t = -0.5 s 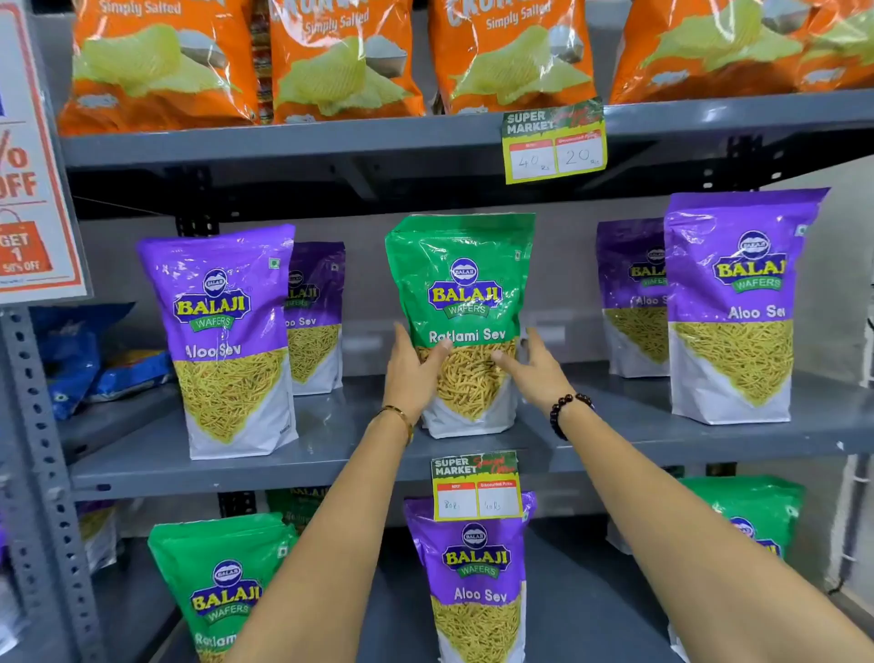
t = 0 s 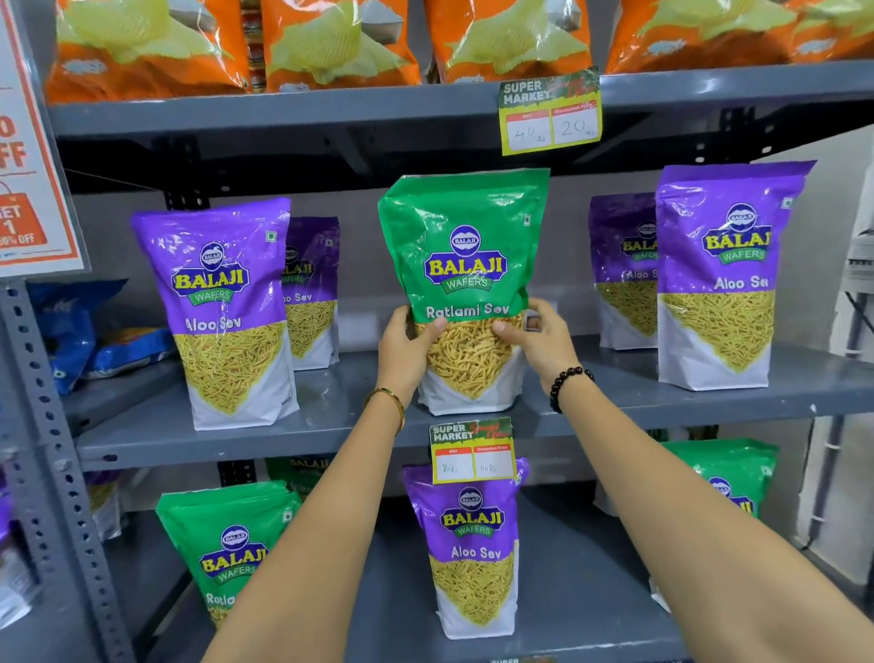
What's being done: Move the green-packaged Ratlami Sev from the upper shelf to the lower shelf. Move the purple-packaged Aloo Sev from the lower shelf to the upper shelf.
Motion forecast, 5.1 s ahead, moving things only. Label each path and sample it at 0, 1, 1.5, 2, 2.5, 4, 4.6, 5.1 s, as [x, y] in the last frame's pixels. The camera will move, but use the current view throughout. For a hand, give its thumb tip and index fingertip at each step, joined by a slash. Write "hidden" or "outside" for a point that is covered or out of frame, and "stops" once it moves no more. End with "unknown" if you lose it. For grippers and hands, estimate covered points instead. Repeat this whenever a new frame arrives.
green Balaji Ratlami Sev pouch: [467, 290] [597, 544] [590, 530] [587, 526] [580, 547] stops
purple Balaji Aloo Sev pouch: [471, 548] [471, 548] [471, 548] [471, 548] [471, 540] [393, 568] [414, 326] [459, 307]
left hand: [444, 320]/[433, 308] [580, 586]/[561, 554] [578, 566]/[552, 543] [567, 590]/[531, 557] [472, 616]/[459, 603] [386, 648]/[360, 612] [378, 387]/[366, 363] [436, 346]/[433, 339]
right hand: [491, 327]/[505, 306] [638, 587]/[641, 541] [612, 563]/[624, 536] [609, 582]/[634, 560] [520, 604]/[546, 588] [426, 641]/[439, 581] [430, 393]/[459, 350] [476, 343]/[491, 322]

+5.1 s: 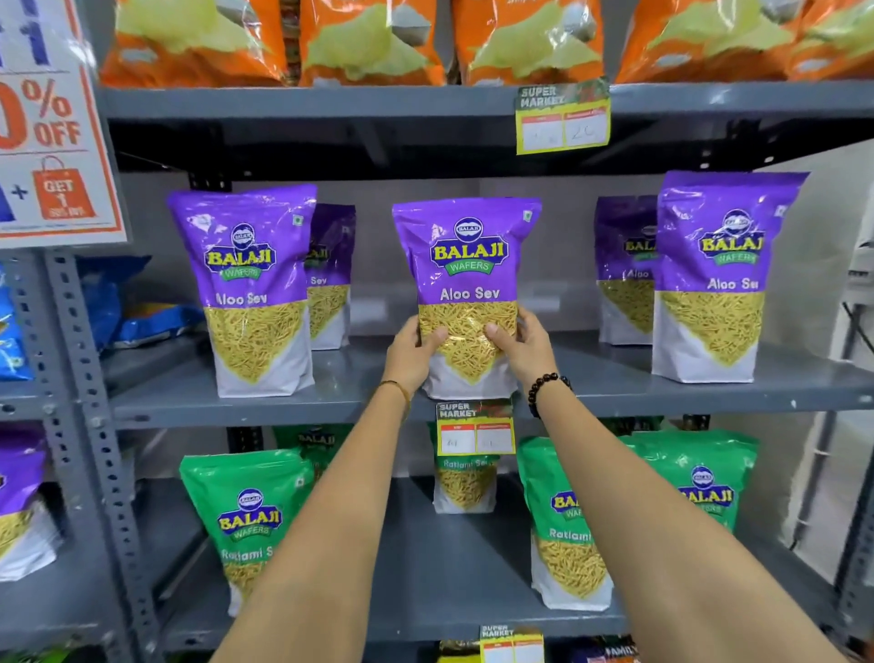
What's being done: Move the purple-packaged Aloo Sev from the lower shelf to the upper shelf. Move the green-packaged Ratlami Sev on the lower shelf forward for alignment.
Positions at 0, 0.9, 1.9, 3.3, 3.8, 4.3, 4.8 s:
green Balaji Ratlami Sev pouch: [564, 524] [564, 524] [564, 524] [577, 516] [478, 519] stops
purple Balaji Aloo Sev pouch: [468, 295] [474, 293] [474, 293] [480, 361] stops
left hand: [446, 330]/[443, 323] [461, 379]/[443, 356] [459, 380]/[445, 350] [544, 596]/[524, 553] [463, 595]/[446, 574] [456, 595]/[442, 578] [455, 593]/[440, 578]
right hand: [484, 328]/[499, 310] [499, 381]/[502, 353] [496, 378]/[508, 346] [600, 575]/[610, 539] [504, 576]/[514, 550] [496, 594]/[506, 575] [495, 593]/[508, 577]

